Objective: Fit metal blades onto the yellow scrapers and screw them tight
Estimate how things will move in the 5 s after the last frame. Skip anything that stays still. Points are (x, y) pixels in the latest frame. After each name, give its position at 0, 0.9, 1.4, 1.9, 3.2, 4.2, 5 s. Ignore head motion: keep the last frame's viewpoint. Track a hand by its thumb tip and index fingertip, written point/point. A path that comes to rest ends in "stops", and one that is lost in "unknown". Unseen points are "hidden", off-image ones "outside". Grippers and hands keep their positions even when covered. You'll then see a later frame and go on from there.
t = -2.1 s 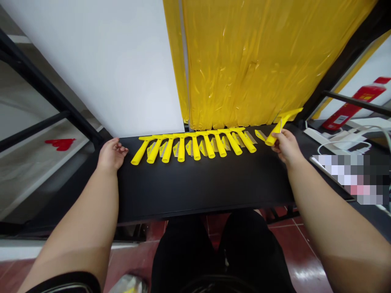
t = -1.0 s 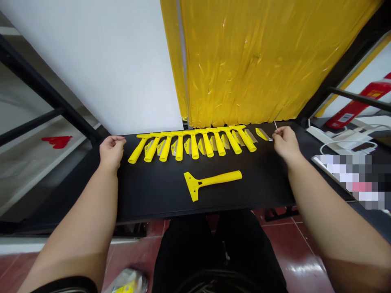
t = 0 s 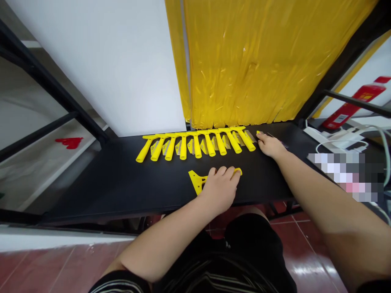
yellow scraper handle: (206, 179) (191, 185) (188, 181) (192, 173) (200, 153) stops
metal blade: hidden hidden (227, 166) (241, 169) (210, 143) (214, 138) (211, 146)
yellow clamp plate: (259, 133) (227, 167) (227, 172) stops
left hand: (235, 186)/(241, 173) (198, 211)/(205, 212) (174, 194)/(187, 192) (185, 179)/(190, 172) (196, 155)/(200, 148) (194, 155)/(198, 148) (197, 156)/(201, 149)
right hand: (259, 141)/(255, 135) (234, 185)/(223, 171) (237, 172)/(232, 173) (250, 175)/(249, 176) (208, 143)/(212, 142) (215, 139)/(214, 142) (207, 149)/(212, 150)

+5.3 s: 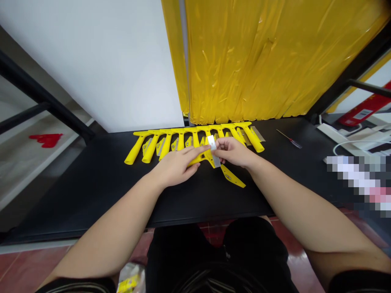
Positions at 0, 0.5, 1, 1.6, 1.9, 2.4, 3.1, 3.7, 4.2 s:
yellow scraper handle: (199, 158) (198, 167) (198, 170) (198, 171) (199, 172) (198, 172) (198, 171) (198, 166) (198, 165)
metal blade: (214, 151) (213, 163) (213, 167) (213, 169) (213, 170) (212, 170) (212, 169) (214, 170) hidden
yellow clamp plate: (232, 177) (232, 177) (229, 172) (230, 165) (227, 164) (226, 160) (230, 156) (213, 161) (212, 162)
left hand: (199, 164)/(209, 147) (199, 170)/(212, 160) (200, 174)/(213, 166) (199, 175)/(212, 169) (199, 177)/(212, 170) (199, 177)/(211, 170) (199, 176)/(210, 169) (201, 172)/(205, 159) (201, 172)/(206, 162)
right hand: (208, 156)/(216, 155) (228, 181)/(230, 170) (234, 180)/(228, 167) (232, 167)/(229, 165) (233, 166)/(231, 166) (234, 162)/(233, 162) (227, 154)/(228, 155) (209, 163)/(216, 152) (207, 165)/(212, 158)

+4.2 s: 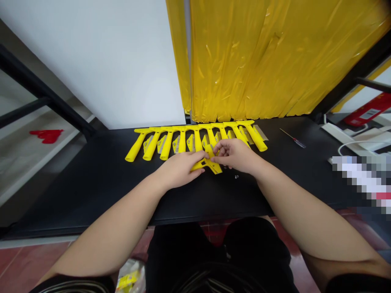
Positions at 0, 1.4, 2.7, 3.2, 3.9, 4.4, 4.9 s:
metal blade: hidden (219, 157) (219, 166) (221, 165) (218, 161) (218, 161) (214, 147)
yellow clamp plate: (213, 160) (214, 157) (215, 164) (216, 164) (213, 161) (213, 161) (210, 152)
right hand: (209, 163)/(214, 156) (219, 155)/(224, 155) (212, 155)/(215, 156) (210, 158)/(216, 146) (240, 178)/(237, 175) (231, 170)/(235, 170) (211, 166)/(216, 164)

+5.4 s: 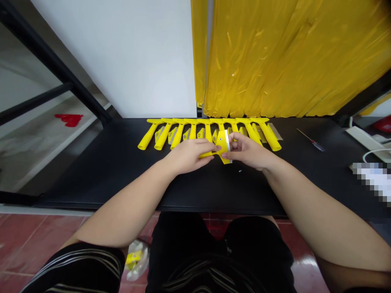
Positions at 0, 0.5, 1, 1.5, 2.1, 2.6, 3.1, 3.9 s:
yellow scraper handle: (211, 152) (211, 153) (214, 150) (215, 150) (216, 152) (216, 152) (207, 151) (195, 154)
metal blade: (228, 144) (229, 148) (229, 145) (229, 146) (230, 148) (230, 147) (231, 140) (216, 124)
yellow clamp plate: (223, 146) (224, 147) (224, 146) (224, 146) (224, 148) (225, 148) (226, 142) (215, 130)
left hand: (213, 157)/(219, 152) (212, 158)/(222, 154) (212, 157)/(221, 157) (212, 156)/(221, 157) (212, 158)/(224, 158) (211, 156)/(224, 158) (214, 157)/(220, 151) (210, 142)/(205, 129)
right hand: (221, 160)/(228, 145) (221, 159)/(222, 146) (224, 158)/(225, 148) (221, 152)/(227, 150) (221, 151)/(227, 149) (221, 150)/(227, 149) (249, 163)/(248, 161) (228, 142)/(230, 141)

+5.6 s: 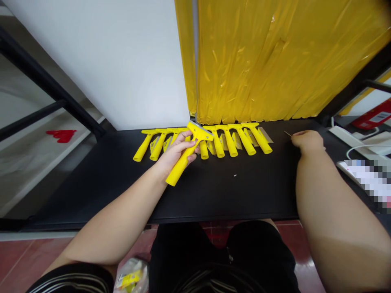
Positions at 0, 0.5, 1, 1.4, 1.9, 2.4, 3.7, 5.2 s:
small screwdriver: hidden (263, 119) (231, 137) (227, 141) (225, 141) stops

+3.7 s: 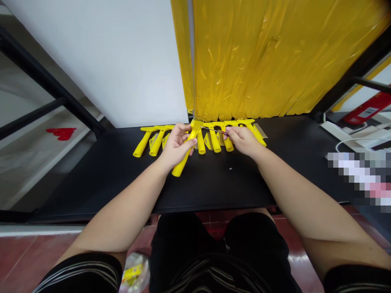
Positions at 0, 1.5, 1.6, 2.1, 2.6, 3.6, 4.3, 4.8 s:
yellow scraper handle: (186, 151) (187, 152) (186, 151) (185, 150) (185, 150) (183, 148) (191, 160) (192, 163)
metal blade: hidden hidden hidden hidden hidden (194, 118) (211, 131) (211, 133)
yellow clamp plate: (197, 125) (197, 126) (196, 123) (197, 125) (197, 126) (193, 123) (208, 137) (209, 140)
small screwdriver: (222, 133) (221, 132) (221, 131) (223, 134) (221, 132) (224, 163) (222, 135) (222, 136)
left hand: (199, 141)/(187, 132) (199, 142)/(187, 133) (198, 141)/(186, 132) (199, 142)/(187, 134) (197, 143)/(189, 134) (194, 136)/(189, 121) (207, 149)/(206, 136) (210, 154)/(207, 142)
right hand: (224, 129)/(225, 138) (222, 133)/(225, 138) (221, 134)/(224, 138) (221, 130)/(227, 139) (218, 131)/(227, 140) (228, 170)/(229, 169) (213, 139)/(215, 137) (211, 142)/(216, 137)

